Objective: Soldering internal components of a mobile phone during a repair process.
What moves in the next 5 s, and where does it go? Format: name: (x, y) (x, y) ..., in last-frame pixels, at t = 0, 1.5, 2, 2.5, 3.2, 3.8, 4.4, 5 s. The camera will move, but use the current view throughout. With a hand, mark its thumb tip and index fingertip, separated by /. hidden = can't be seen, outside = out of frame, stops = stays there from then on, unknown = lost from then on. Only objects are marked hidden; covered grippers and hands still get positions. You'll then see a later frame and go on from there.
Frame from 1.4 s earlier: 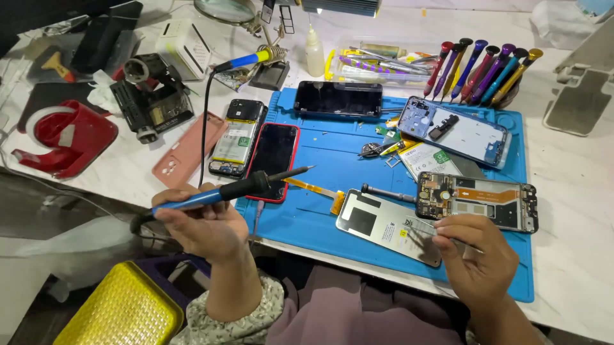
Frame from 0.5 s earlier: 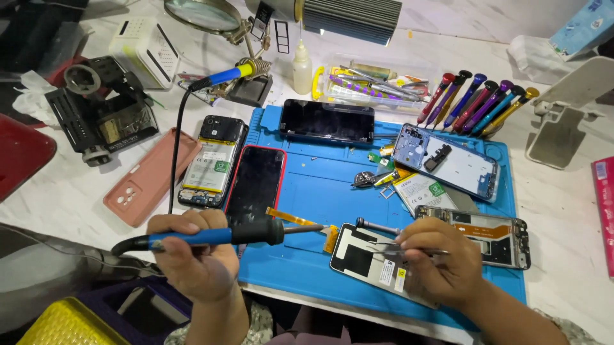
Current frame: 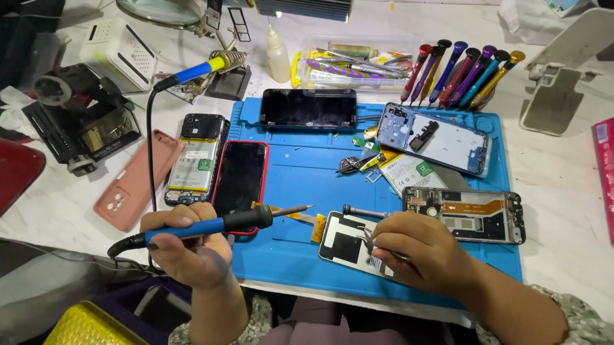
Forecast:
blue and black soldering iron: (219, 225) (227, 222) (232, 222) (241, 223) (246, 223) stops
metal tweezers: (386, 247) (384, 238) (378, 235) stops
left hand: (159, 234)/(187, 227) (174, 232)/(196, 224) (194, 226)/(213, 219) (205, 226)/(228, 219) (211, 224)/(233, 221) stops
right hand: (380, 253)/(377, 246) (371, 242)/(371, 234) (368, 243)/(372, 234) (370, 237)/(370, 234) stops

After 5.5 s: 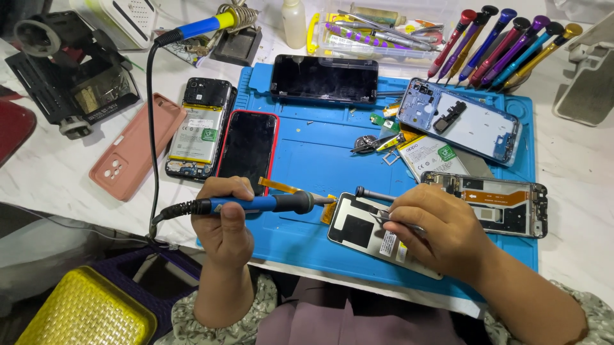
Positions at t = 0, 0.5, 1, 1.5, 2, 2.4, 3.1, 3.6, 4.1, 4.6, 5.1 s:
blue and black soldering iron: (262, 203) (263, 204) (263, 203) (264, 204) (264, 205) (264, 206) (265, 206) (266, 207) stops
left hand: (225, 201)/(247, 200) (227, 202)/(248, 200) (228, 202)/(249, 200) (228, 201)/(248, 201) (227, 205)/(248, 202) (228, 206)/(250, 202) (229, 205)/(250, 203) (229, 211)/(248, 204) (231, 206)/(252, 204) (244, 213)/(260, 209) (244, 211)/(255, 210)

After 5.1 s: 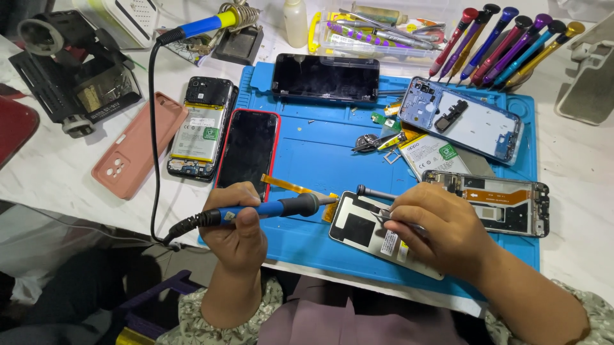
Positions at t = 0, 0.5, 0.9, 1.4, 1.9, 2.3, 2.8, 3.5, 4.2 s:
blue and black soldering iron: (269, 209) (268, 206) (261, 205) (263, 208) (268, 211) (268, 210) (268, 214) (265, 219) (265, 223)
left hand: (244, 209)/(255, 208) (240, 200)/(252, 203) (225, 204)/(239, 204) (229, 207)/(243, 206) (235, 209)/(250, 208) (236, 207)/(250, 206) (238, 213)/(253, 214) (237, 218)/(254, 219) (233, 226)/(246, 222)

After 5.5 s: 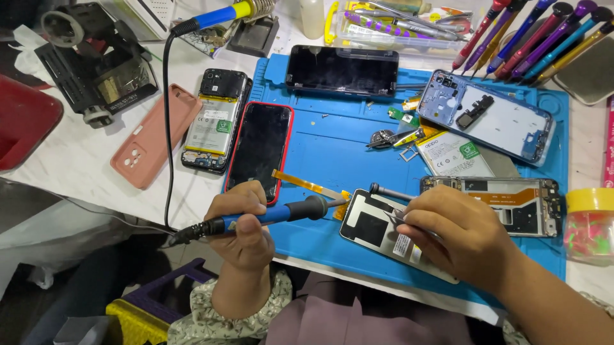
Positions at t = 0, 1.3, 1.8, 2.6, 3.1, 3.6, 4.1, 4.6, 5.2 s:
blue and black soldering iron: (273, 215) (274, 224) (264, 233) (263, 188) (272, 207) (275, 209) (265, 216) stops
left hand: (247, 217)/(257, 214) (249, 225)/(260, 221) (235, 231)/(250, 228) (217, 200)/(227, 191) (224, 206)/(230, 204) (233, 209)/(237, 200) (215, 209)/(233, 211) (224, 208)/(241, 216) (230, 205)/(244, 214)

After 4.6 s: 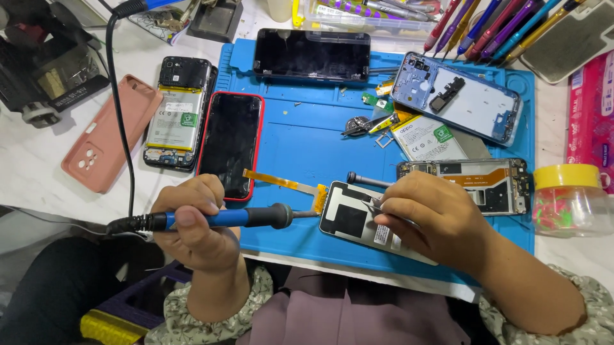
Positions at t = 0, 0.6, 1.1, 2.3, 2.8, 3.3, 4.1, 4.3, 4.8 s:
blue and black soldering iron: (236, 218) (237, 217) (238, 216) (241, 214) (243, 212) (245, 212) (240, 211) (243, 209) (246, 206)
left hand: (185, 209)/(208, 215) (193, 205)/(211, 213) (188, 205)/(208, 213) (195, 206)/(214, 214) (202, 202)/(219, 208) (198, 209)/(215, 212) (186, 208)/(205, 212) (198, 203)/(218, 206) (203, 198)/(219, 201)

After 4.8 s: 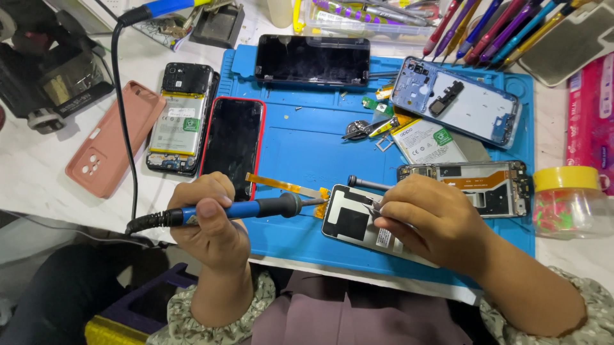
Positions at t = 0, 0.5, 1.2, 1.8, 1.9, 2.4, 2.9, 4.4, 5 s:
blue and black soldering iron: (248, 209) (246, 215) (242, 219) (239, 221) (237, 222) (237, 208) (246, 206) (253, 213) (253, 211)
left hand: (205, 202)/(221, 205) (204, 206)/(224, 215) (194, 207)/(216, 219) (192, 207)/(213, 221) (189, 208)/(211, 221) (181, 201)/(204, 208) (199, 195)/(218, 200) (213, 210)/(231, 216) (209, 206)/(229, 211)

